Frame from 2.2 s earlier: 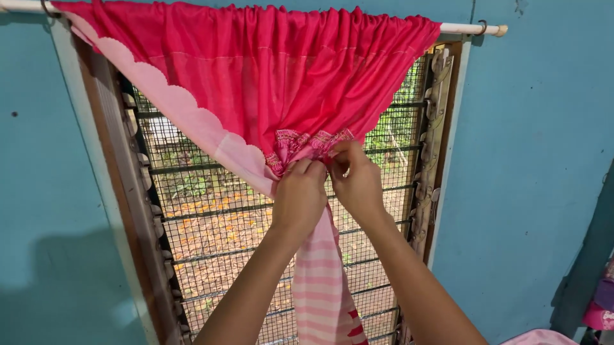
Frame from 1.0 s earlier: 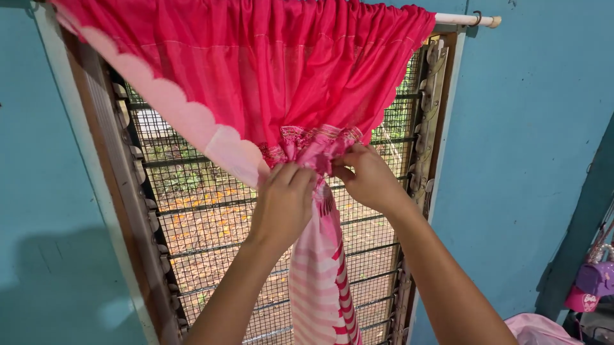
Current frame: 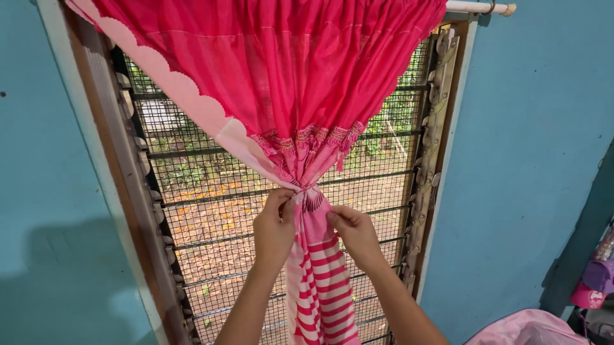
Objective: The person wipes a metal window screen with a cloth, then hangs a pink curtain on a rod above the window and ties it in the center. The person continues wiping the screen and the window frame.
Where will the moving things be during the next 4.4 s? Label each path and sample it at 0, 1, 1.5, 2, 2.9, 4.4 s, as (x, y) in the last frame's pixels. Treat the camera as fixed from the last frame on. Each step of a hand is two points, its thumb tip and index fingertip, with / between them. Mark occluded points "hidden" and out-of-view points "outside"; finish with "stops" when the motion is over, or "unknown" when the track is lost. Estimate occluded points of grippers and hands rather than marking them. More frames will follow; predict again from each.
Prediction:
pink curtain with striped panel: (302, 158) (292, 174) (290, 172) (298, 179) (290, 323) (290, 323)
left hand: (295, 201)/(290, 193) (263, 315)/(266, 305) (283, 340)/(270, 318) outside/(301, 303) outside outside
right hand: (329, 216)/(323, 215) (309, 296)/(303, 284) (303, 310)/(313, 313) (323, 331)/(346, 290) outside outside

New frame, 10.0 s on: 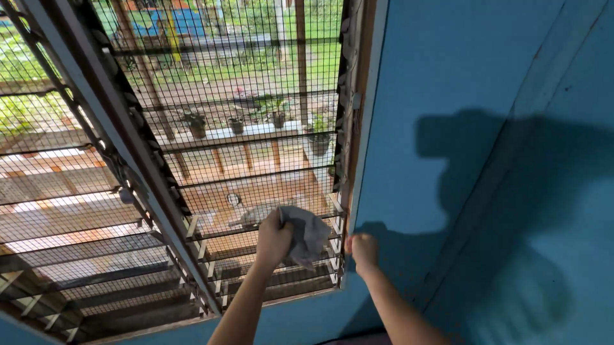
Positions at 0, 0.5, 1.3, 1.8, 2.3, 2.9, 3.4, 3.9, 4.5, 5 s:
gray cleaning cloth: (304, 234) (296, 235) (293, 233) (285, 229) (276, 260) (149, 255) (132, 221) (134, 204) (168, 234) (186, 303)
tall set of glass louver slats with lever: (53, 144) (53, 144) (53, 144) (53, 144) (53, 144) (53, 144) outside outside (22, 120) (22, 120)
left hand: (287, 221)/(286, 215) (280, 239)/(278, 227) (276, 241)/(274, 230) (274, 244)/(272, 237) (247, 246)/(243, 243) (103, 227)/(83, 225) (83, 184)/(89, 175) (84, 165)/(87, 152) (124, 203)/(124, 200) (142, 297)/(148, 299)
right hand: (354, 237)/(347, 239) (328, 277)/(329, 276) (347, 280)/(347, 285) (351, 244)/(348, 248) (292, 247)/(291, 225) (142, 210)/(144, 210) (167, 189)/(168, 189) (154, 129)/(156, 130) (188, 198)/(184, 188) (221, 283)/(220, 283)

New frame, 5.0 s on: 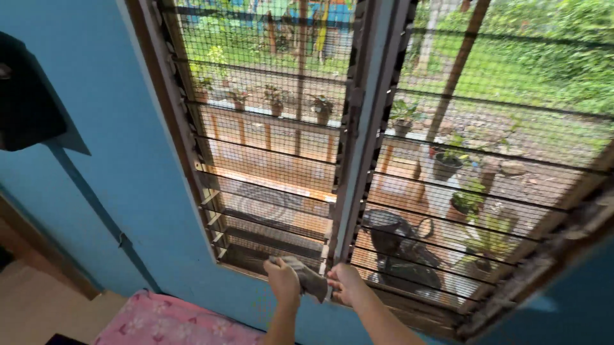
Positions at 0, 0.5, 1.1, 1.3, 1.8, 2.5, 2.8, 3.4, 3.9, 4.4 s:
gray cleaning cloth: (307, 278) (309, 290) (315, 286) (322, 281) (374, 225) outside outside outside outside outside
short set of glass louver slats with lever: (269, 225) (271, 226) (278, 228) (268, 239) (268, 239) hidden hidden hidden hidden hidden
left hand: (278, 256)/(279, 258) (283, 276)/(281, 282) (284, 270)/(281, 278) (299, 257)/(294, 260) (372, 189)/(364, 177) outside outside outside outside outside
right hand: (331, 271)/(329, 270) (330, 284)/(327, 286) (347, 266)/(347, 264) (342, 258)/(337, 259) (373, 197)/(371, 199) outside outside outside outside outside

